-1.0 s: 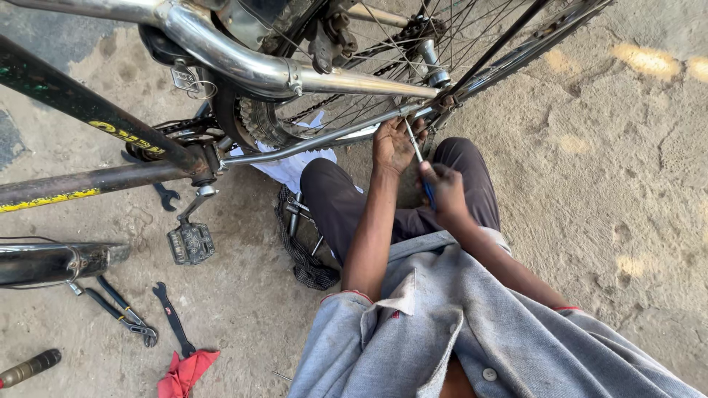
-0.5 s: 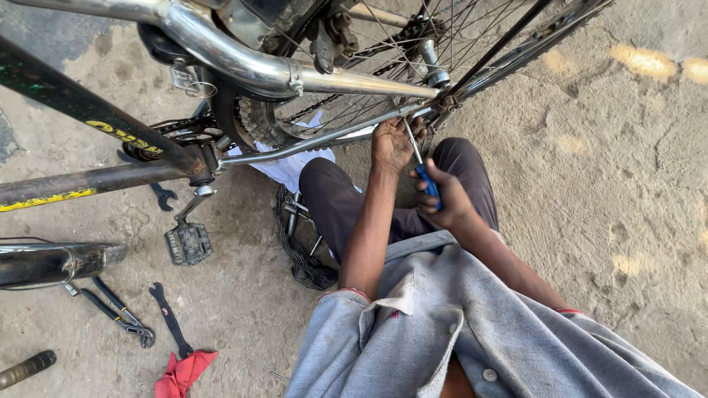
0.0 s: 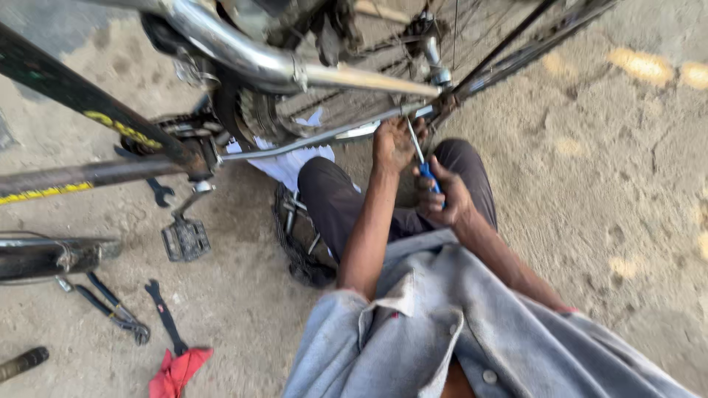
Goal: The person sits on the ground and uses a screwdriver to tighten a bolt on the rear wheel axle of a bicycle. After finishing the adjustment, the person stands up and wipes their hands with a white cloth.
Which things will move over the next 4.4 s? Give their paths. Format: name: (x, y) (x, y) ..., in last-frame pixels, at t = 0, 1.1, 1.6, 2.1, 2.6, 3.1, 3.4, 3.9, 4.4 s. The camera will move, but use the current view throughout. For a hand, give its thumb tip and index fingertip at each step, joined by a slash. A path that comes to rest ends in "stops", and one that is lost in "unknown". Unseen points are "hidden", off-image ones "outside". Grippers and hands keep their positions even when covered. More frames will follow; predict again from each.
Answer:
blue-handled screwdriver: (423, 163) (428, 157) (425, 156) (431, 150) (430, 158) (448, 168) hidden hidden hidden
white cloth: (285, 161) (285, 161) (285, 161) (285, 161) (285, 161) (285, 161) (285, 161) (306, 162) (299, 195)
left hand: (393, 116)/(405, 110) (394, 108)/(407, 104) (394, 106)/(408, 101) (399, 106)/(410, 103) (377, 138)/(384, 130) (326, 226)/(326, 223) (339, 170)/(341, 166) (342, 169)/(345, 176) (337, 189)/(355, 183)
right hand: (432, 160)/(417, 173) (432, 155)/(421, 162) (432, 150)/(418, 160) (427, 157)/(430, 162) (432, 161)/(425, 176) (445, 180)/(444, 181) (443, 181)/(444, 179) (442, 172)/(443, 174) (432, 161)/(432, 167)

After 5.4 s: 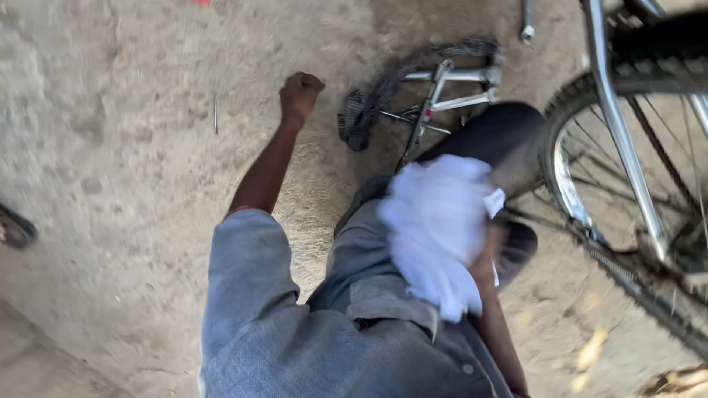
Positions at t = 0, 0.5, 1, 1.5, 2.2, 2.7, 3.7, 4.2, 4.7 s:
white cloth: (440, 230) (437, 276) (437, 276) (437, 276) (435, 299) (397, 318) outside (219, 335) (117, 215)
dark checkered rag: (393, 80) (393, 80) (393, 80) (389, 145) hidden hidden outside outside hidden
left hand: (324, 86)/(319, 84) (290, 110)/(263, 84) unknown
right hand: (443, 222)/(449, 194) (589, 260)/(595, 255) (526, 265)/(536, 252) (516, 263)/(527, 249) outside outside outside unknown

